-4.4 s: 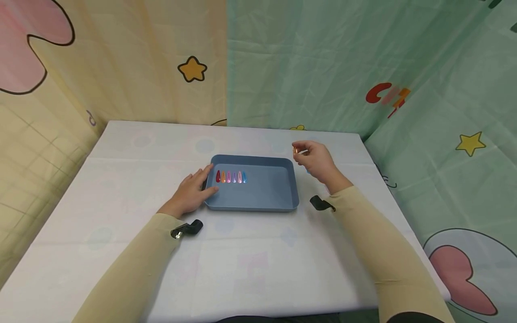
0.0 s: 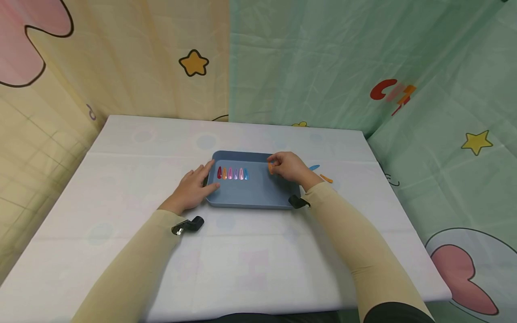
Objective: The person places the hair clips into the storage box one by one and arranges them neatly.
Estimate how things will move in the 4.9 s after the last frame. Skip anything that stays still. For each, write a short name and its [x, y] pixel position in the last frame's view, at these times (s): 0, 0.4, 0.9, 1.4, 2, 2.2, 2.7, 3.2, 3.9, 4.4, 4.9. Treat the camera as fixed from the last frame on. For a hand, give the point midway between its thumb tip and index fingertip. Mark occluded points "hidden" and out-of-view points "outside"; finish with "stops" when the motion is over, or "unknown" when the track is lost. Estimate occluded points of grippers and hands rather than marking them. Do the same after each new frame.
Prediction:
orange hair clip: [270, 168] [270, 168] [271, 168] [270, 168] [270, 169] [270, 169] [270, 169] [267, 167] [261, 168] [252, 170] [251, 173]
right hand: [268, 165] [267, 165] [267, 165] [267, 166] [267, 166] [267, 166] [267, 166] [264, 165] [258, 166] [249, 169] [248, 172]

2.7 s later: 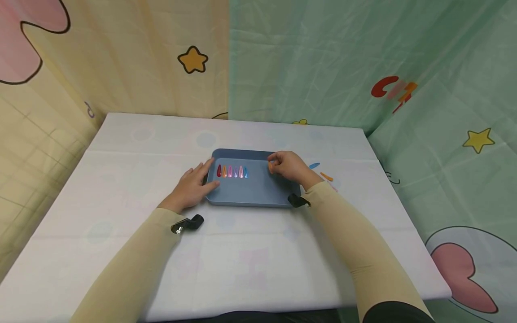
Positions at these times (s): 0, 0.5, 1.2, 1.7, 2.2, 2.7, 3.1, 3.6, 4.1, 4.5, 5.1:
orange hair clip: [270, 167] [267, 166] [261, 166] [251, 168] [251, 171] stops
right hand: [267, 164] [264, 163] [258, 164] [249, 167] [248, 170] [248, 171] [248, 171] [270, 149] [319, 159] [328, 180] [328, 187]

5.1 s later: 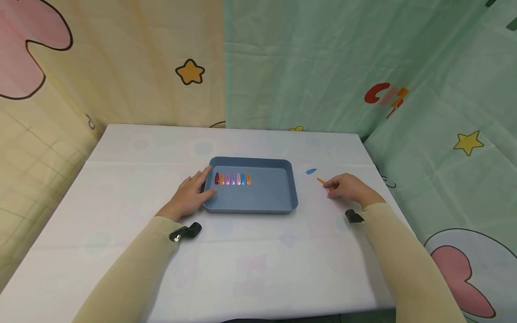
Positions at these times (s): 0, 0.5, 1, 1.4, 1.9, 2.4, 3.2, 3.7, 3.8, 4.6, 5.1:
light pink hair clip: [330, 192] [330, 192] [330, 191] [330, 189] [321, 173] [296, 166] [271, 164] [263, 165] stops
right hand: [325, 192] [327, 193] [328, 193] [330, 187] [316, 173] [293, 165] [267, 162] [260, 163] stops

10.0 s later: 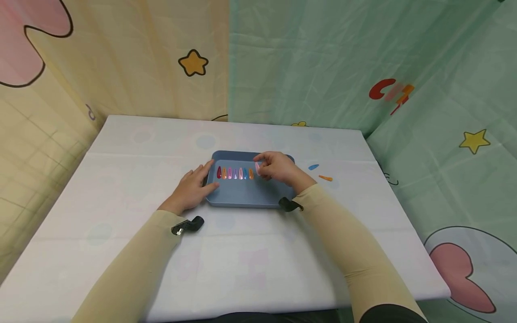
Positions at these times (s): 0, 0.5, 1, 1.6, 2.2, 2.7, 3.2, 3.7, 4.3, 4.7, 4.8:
right hand: [254, 166] [256, 166] [254, 163] [252, 166] [252, 171] [252, 173] [261, 160] [323, 157] [323, 178] stops

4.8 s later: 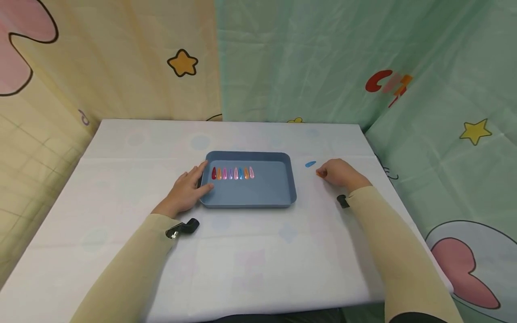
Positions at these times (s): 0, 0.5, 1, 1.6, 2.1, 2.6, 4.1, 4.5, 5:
orange hair clip: [321, 173] [321, 172] [321, 170] [312, 155] [296, 152] [288, 151] [276, 160] [276, 162] [277, 165]
right hand: [319, 176] [318, 175] [319, 172] [309, 158] [293, 152] [286, 151] [274, 160] stops

